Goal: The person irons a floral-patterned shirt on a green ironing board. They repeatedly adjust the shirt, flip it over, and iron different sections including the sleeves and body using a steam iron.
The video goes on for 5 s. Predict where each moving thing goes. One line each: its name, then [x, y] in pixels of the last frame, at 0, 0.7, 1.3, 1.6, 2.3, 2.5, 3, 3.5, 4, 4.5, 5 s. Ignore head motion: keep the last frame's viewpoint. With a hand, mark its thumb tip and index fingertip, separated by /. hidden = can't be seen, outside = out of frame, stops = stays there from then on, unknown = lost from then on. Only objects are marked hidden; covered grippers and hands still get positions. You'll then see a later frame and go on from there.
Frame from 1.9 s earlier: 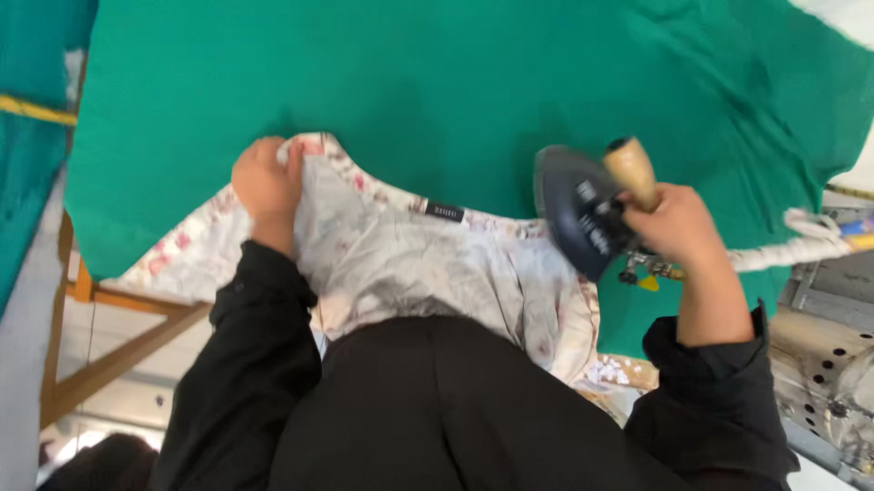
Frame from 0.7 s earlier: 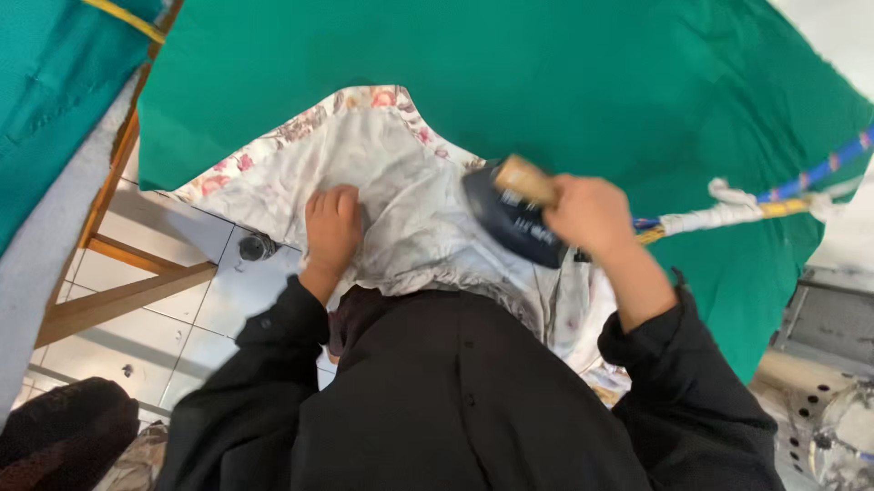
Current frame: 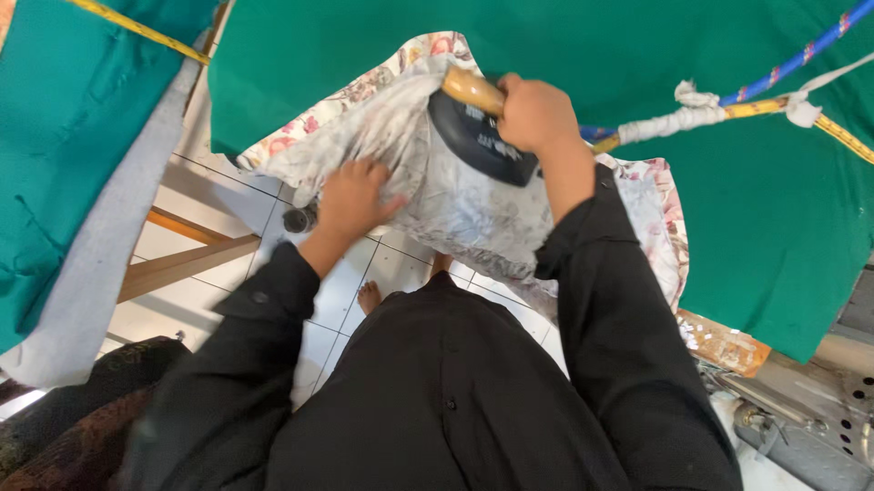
black steam iron with wooden handle: [485, 130] [599, 175] [799, 179] stops
floral-patterned shirt: [457, 191] [467, 187] [486, 192] [487, 197] [511, 185] [462, 189] [409, 197] [397, 205] [398, 220] [431, 250] [425, 249]
left hand: [400, 197]/[385, 169] [413, 194]/[400, 158] [401, 127]/[384, 140] [443, 46]/[434, 30] outside [464, 174]/[464, 173] [421, 182]/[431, 166] [419, 199]/[423, 189] [425, 216]/[430, 205] [432, 231]/[438, 224] [415, 255]/[415, 254]
right hand: [503, 117]/[503, 92] [628, 180]/[633, 163] [658, 171]/[685, 167] [637, 170]/[635, 174] [828, 126]/[796, 139] [497, 188]/[506, 177] [426, 193]/[428, 170] [431, 235]/[433, 225] [430, 228]/[436, 221] [439, 239]/[444, 241] [441, 246]/[433, 233]

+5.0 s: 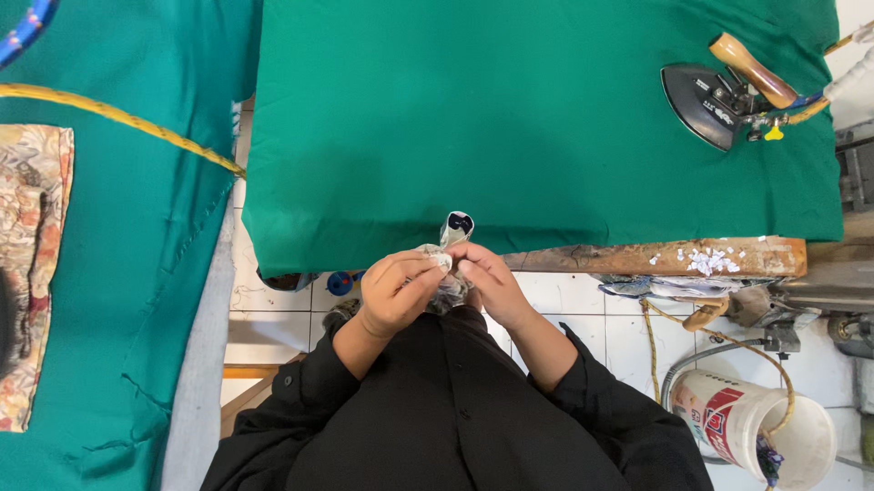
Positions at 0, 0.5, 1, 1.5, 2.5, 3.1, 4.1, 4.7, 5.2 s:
floral-patterned shirt: [448, 269] [428, 285] [432, 293] [431, 321] [396, 279] [488, 272] [395, 202] [592, 65] [517, 139]
left hand: [442, 272]/[441, 267] [430, 295]/[436, 289] [434, 280]/[426, 253] [439, 306]/[422, 306] [362, 270]/[358, 272] [418, 288]/[410, 236] outside outside outside
right hand: [460, 266]/[450, 259] [448, 270]/[436, 275] [448, 274]/[442, 274] [455, 283]/[454, 290] [430, 272]/[444, 258] [584, 208]/[594, 197] [702, 150]/[705, 133] outside outside

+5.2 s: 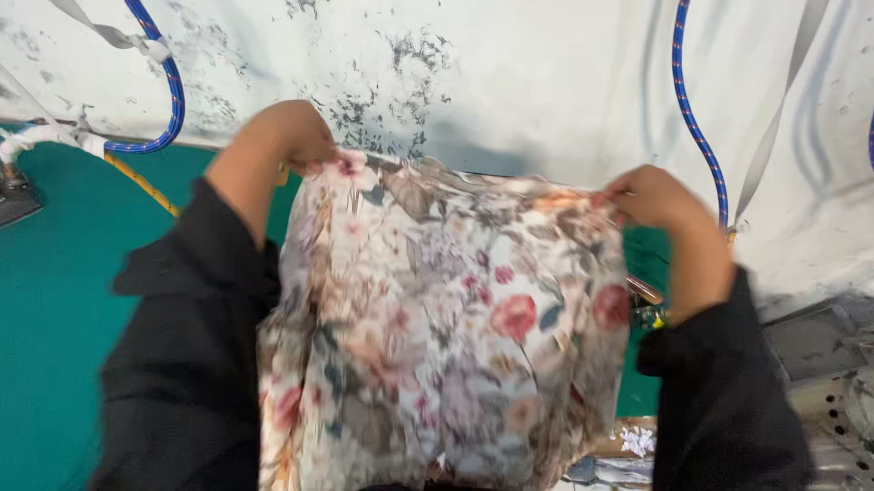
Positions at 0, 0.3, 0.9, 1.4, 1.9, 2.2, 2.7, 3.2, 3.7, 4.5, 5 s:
black steam iron with wooden handle: [642, 297] [642, 297] [642, 297] [642, 297] [642, 297] [642, 297] [642, 297] [642, 297] [642, 297] [607, 334] [515, 355]
floral-patterned shirt: [451, 321] [422, 285] [419, 299] [421, 305] [414, 305] [409, 313] [416, 303] [415, 309] [403, 307] stops
left hand: [335, 162]/[324, 160] [363, 278]/[370, 272] [298, 393]/[238, 396] [272, 421]/[230, 408] [387, 395]/[379, 382] [289, 313]/[290, 313] [277, 326]/[280, 328] [282, 436]/[245, 442] [402, 448]/[404, 432] [292, 445]/[281, 442] [323, 478]/[320, 458]
right hand: [611, 202]/[595, 206] [501, 291]/[487, 268] [554, 365]/[558, 365] [547, 415]/[582, 400] [472, 386]/[470, 367] [592, 259]/[586, 251] [491, 391]/[488, 357] [507, 392]/[507, 358] [509, 418]/[496, 402] [610, 321]/[619, 317] [545, 354]/[539, 343]

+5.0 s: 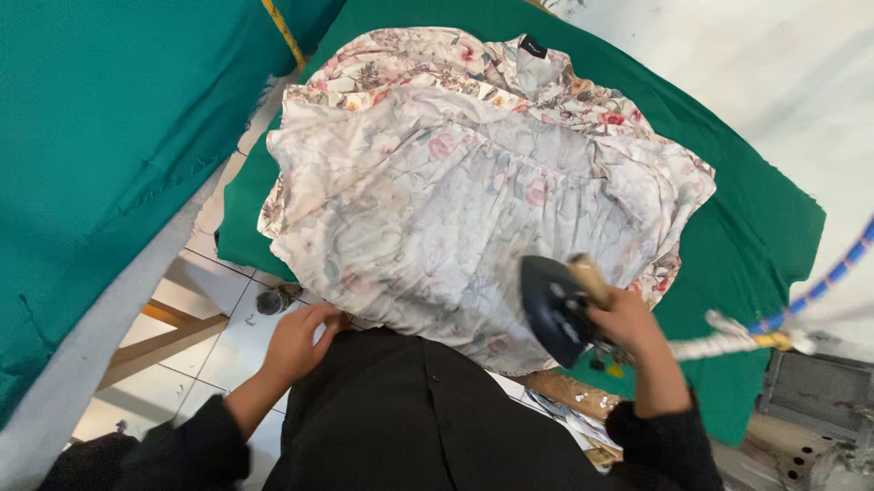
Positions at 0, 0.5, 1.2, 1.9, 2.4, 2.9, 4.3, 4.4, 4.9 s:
black steam iron with wooden handle: [564, 307] [514, 194] [435, 187] [447, 272] [575, 192] [533, 330] [699, 323] stops
floral-patterned shirt: [471, 198] [470, 200] [465, 191] [475, 191] [471, 207] [476, 204] [486, 209] [481, 209] [471, 201]
left hand: [334, 328]/[337, 310] [365, 297]/[374, 271] [280, 253]/[282, 253] [286, 277]/[267, 270] [363, 305]/[352, 304] [317, 328]/[313, 330] [366, 289]/[376, 285] [366, 329]/[370, 320] [414, 340]/[419, 312]
right hand: [590, 312]/[589, 296] [532, 194]/[538, 181] [458, 180]/[464, 170] [472, 283]/[464, 258] [583, 183]/[590, 170] [535, 342]/[531, 298] [601, 302]/[607, 303] [597, 309]/[613, 305] [536, 367]/[544, 374]

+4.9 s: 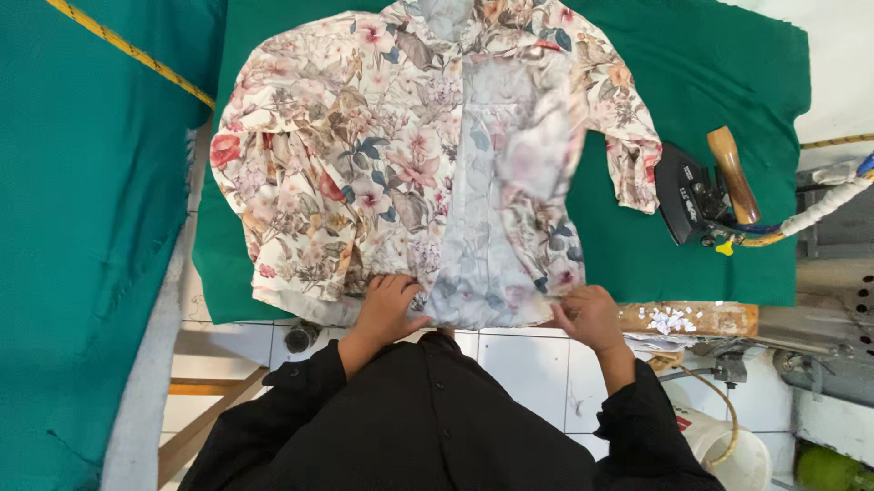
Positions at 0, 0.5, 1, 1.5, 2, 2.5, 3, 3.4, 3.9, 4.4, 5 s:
floral-patterned shirt: [423, 164] [418, 152] [415, 159] [414, 160] [407, 172] [412, 174] [411, 175] [416, 180] [419, 187] [414, 175] [420, 193]
left hand: [425, 320]/[419, 292] [389, 269]/[391, 251] [415, 273]/[417, 261] [383, 262]/[380, 256] [385, 265]/[377, 259] [436, 263]/[426, 260] [396, 236]/[401, 232] [428, 253]/[427, 239] [438, 262]/[435, 251] [430, 292]/[427, 290] [311, 343]/[306, 328]
right hand: [552, 298]/[562, 302] [517, 186]/[531, 172] [578, 184]/[569, 176] [609, 154]/[610, 147] [502, 257]/[494, 239] [535, 256]/[528, 247] [466, 237]/[461, 230] [445, 255]/[443, 247] [451, 258]/[447, 244] [430, 280]/[427, 274] [550, 94]/[557, 88]

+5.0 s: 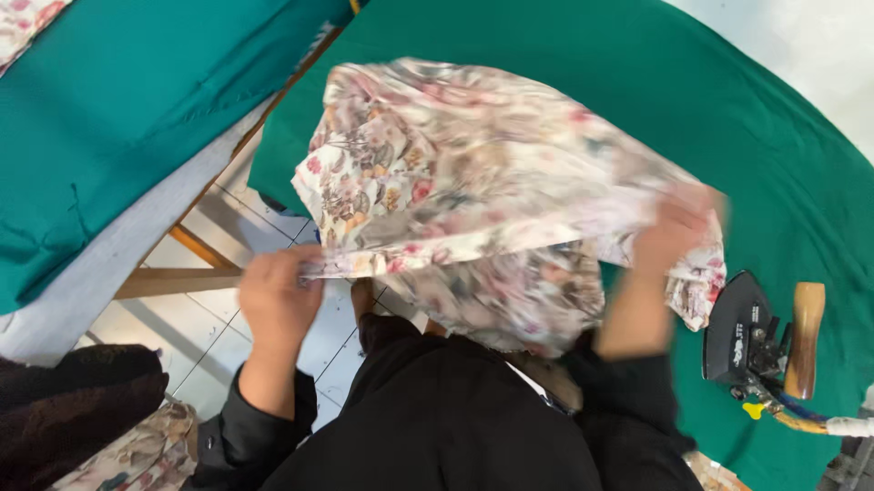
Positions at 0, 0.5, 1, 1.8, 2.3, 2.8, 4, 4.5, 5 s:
floral-patterned shirt: [492, 198] [545, 303] [548, 313] [547, 311] [554, 312] [559, 308] [545, 301] [547, 298] [531, 294]
left hand: [318, 266]/[322, 250] [437, 218]/[440, 186] [528, 305]/[530, 289] [540, 271]/[541, 266] [547, 317]/[549, 309] [530, 329]/[535, 324] [502, 328]/[507, 324] [483, 343]/[495, 326] [383, 231]/[395, 228]
right hand: [668, 180]/[678, 179] [698, 286]/[747, 268] [576, 314]/[580, 308] [552, 301]/[556, 295] [554, 331]/[561, 326] [539, 341]/[542, 332] [511, 332]/[509, 328] [530, 317]/[530, 304] [689, 354]/[676, 352]

